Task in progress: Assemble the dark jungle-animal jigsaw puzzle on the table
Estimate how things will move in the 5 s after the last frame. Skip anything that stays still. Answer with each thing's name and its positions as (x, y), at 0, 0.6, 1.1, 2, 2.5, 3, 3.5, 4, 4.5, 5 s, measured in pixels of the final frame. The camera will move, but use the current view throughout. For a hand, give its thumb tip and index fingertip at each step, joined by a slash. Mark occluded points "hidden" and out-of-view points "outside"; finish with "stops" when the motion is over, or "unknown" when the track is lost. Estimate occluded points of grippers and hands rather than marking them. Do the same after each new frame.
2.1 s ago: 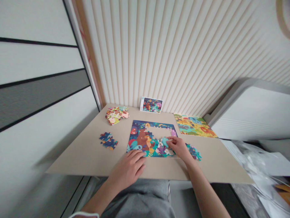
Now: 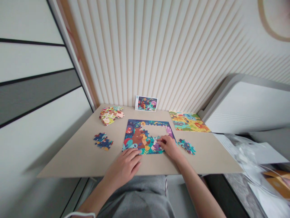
navy puzzle piece: (107, 144) (107, 144) (107, 144) (107, 144) (107, 144) (95, 148) (110, 148) stops
dark blue puzzle piece: (101, 137) (101, 137) (101, 137) (102, 136) (102, 136) (101, 139) (110, 137) stops
left hand: (139, 163)/(144, 158) (139, 163)/(144, 158) (140, 163)/(145, 158) (103, 144)/(102, 135) (104, 140)/(104, 129) (91, 145)/(94, 140) (106, 151)/(105, 139) (109, 154)/(109, 147) stops
right hand: (159, 142)/(159, 143) (158, 148)/(155, 145) (186, 146)/(187, 141) (187, 145)/(190, 142) (188, 146)/(190, 142) (189, 146)/(189, 143) stops

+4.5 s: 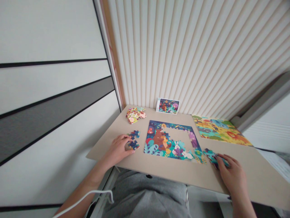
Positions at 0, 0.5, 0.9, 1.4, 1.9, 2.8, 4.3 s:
navy puzzle piece: (134, 145) (135, 145) (143, 141) (165, 126) (165, 131) (165, 132) (166, 134)
teal and navy patterned puzzle piece: hidden hidden hidden (208, 152) (208, 152) (208, 152) (203, 140)
left hand: (133, 150)/(133, 141) (133, 151)/(133, 142) (140, 141)/(146, 139) (159, 125)/(163, 119) (161, 134)/(165, 132) stops
right hand: (218, 158)/(218, 156) (217, 158)/(217, 156) (203, 153)/(201, 148) (170, 126)/(170, 132) (168, 129)/(169, 132) (167, 130)/(166, 131) (208, 139)/(208, 140)

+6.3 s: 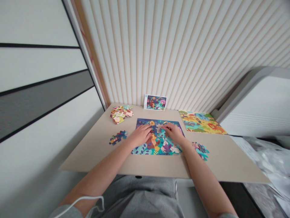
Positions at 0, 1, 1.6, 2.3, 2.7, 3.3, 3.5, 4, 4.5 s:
left hand: (150, 133)/(153, 130) (156, 140)/(159, 140) (155, 139)/(159, 139) (150, 131)/(152, 131) (152, 133)/(154, 135) (152, 134)/(154, 135) (153, 136)/(156, 135) (155, 140)/(159, 138) (155, 140)/(159, 139)

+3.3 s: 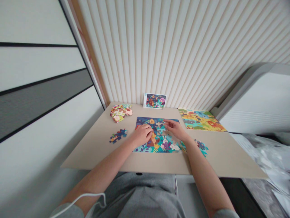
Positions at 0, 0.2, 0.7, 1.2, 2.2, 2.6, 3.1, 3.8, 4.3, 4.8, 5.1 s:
left hand: (152, 132)/(154, 133) (153, 134)/(155, 133) (155, 137)/(159, 136) (155, 138)/(158, 137) (155, 138)/(159, 136) (155, 138)/(160, 136) (155, 139)/(160, 137) (156, 139)/(160, 136) (156, 139)/(160, 135) (155, 141)/(162, 136) (156, 142)/(163, 138)
right hand: (165, 127)/(163, 121) (165, 126)/(163, 122) (162, 127)/(159, 125) (161, 130)/(159, 126) (161, 130)/(159, 127) (161, 129)/(159, 127) (159, 130)/(158, 129) (160, 130)/(159, 129) (160, 130)/(159, 128) (161, 129)/(159, 125) (161, 130)/(160, 128)

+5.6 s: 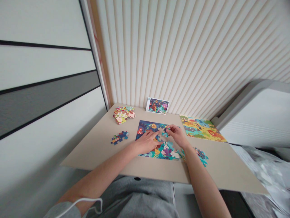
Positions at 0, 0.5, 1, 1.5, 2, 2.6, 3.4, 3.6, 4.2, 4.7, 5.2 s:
teal and navy patterned puzzle piece: (165, 133) (162, 135) (161, 136) (162, 135) (163, 134) (170, 129) (160, 132) (159, 132) (162, 131) (166, 130) (170, 129)
left hand: (156, 146)/(163, 143) (157, 146)/(163, 143) (158, 146)/(162, 144) (158, 146)/(162, 144) (156, 145)/(162, 143) (156, 146)/(162, 143) (157, 146)/(162, 143) (157, 146)/(163, 143) (156, 146)/(162, 143) (156, 145)/(162, 143) (150, 134)/(154, 133)
right hand: (166, 131)/(166, 130) (162, 134)/(160, 132) (161, 136)/(159, 132) (161, 136)/(160, 133) (162, 136)/(160, 132) (170, 129)/(170, 125) (162, 130)/(160, 127) (162, 130)/(160, 128) (161, 134)/(162, 128) (168, 130)/(166, 128) (171, 128)/(170, 128)

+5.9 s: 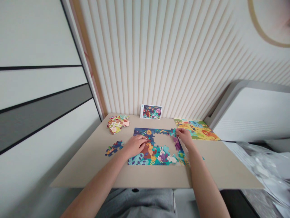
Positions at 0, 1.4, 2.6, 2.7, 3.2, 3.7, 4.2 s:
teal and navy patterned puzzle piece: (173, 133) (164, 139) (162, 140) (162, 141) (162, 141) (162, 141) hidden
dark blue puzzle piece: (119, 145) (118, 145) (155, 137) (155, 137) (163, 132) (175, 129) (157, 141)
left hand: (145, 144)/(148, 142) (118, 148)/(118, 139) (156, 140)/(155, 139) (154, 140)/(155, 139) (150, 141)/(153, 139) (152, 145)/(155, 146) (155, 149)/(155, 134)
right hand: (175, 130)/(176, 132) (167, 135)/(166, 134) (158, 136)/(159, 140) (158, 136)/(160, 140) (167, 131)/(166, 135) (178, 128)/(177, 128) (160, 139)/(159, 138)

